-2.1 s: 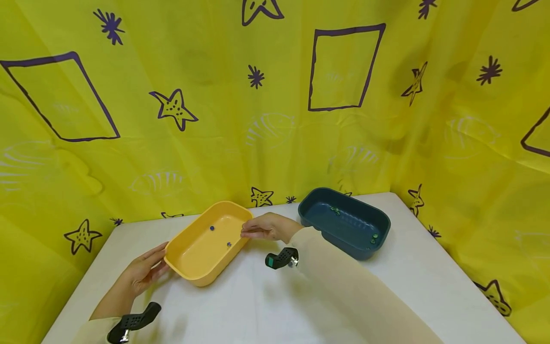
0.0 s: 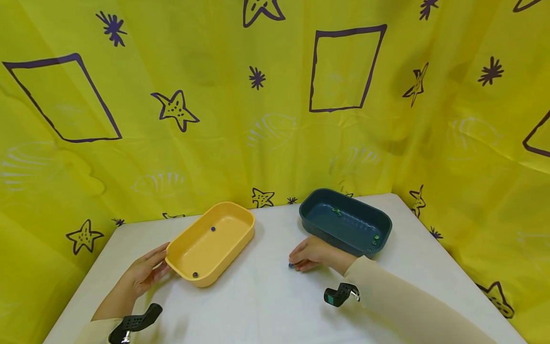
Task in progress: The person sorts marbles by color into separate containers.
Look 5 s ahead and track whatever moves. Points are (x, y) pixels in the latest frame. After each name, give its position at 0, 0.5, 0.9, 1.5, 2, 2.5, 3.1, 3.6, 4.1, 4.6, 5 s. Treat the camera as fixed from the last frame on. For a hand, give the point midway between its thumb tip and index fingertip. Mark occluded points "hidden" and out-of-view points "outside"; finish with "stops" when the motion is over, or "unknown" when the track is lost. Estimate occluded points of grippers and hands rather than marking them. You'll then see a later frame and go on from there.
dark blue glass marble: (290, 266) (291, 266) (290, 267) (290, 267) (289, 265) (289, 264) (289, 259) (281, 253) (272, 247) (265, 242) (258, 239)
right hand: (294, 261) (294, 265) (293, 266) (293, 265) (293, 265) (293, 263) (292, 259) (284, 252) (275, 245) (268, 241) (261, 238)

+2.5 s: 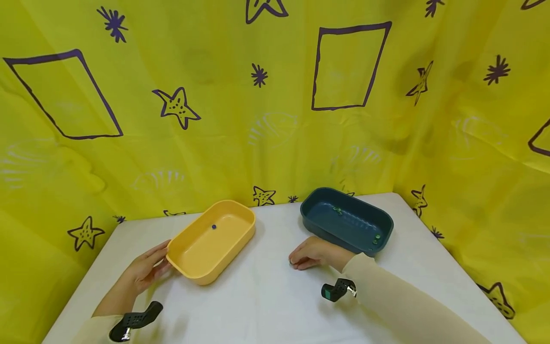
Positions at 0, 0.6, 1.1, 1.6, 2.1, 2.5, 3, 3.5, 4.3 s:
dark blue glass marble: (290, 263) (290, 258) (282, 251) (273, 246) (266, 241) (259, 238) (249, 234) (241, 236) (233, 239)
right hand: (294, 262) (293, 258) (285, 251) (276, 244) (269, 240) (262, 237) (251, 233) (244, 236) (237, 238)

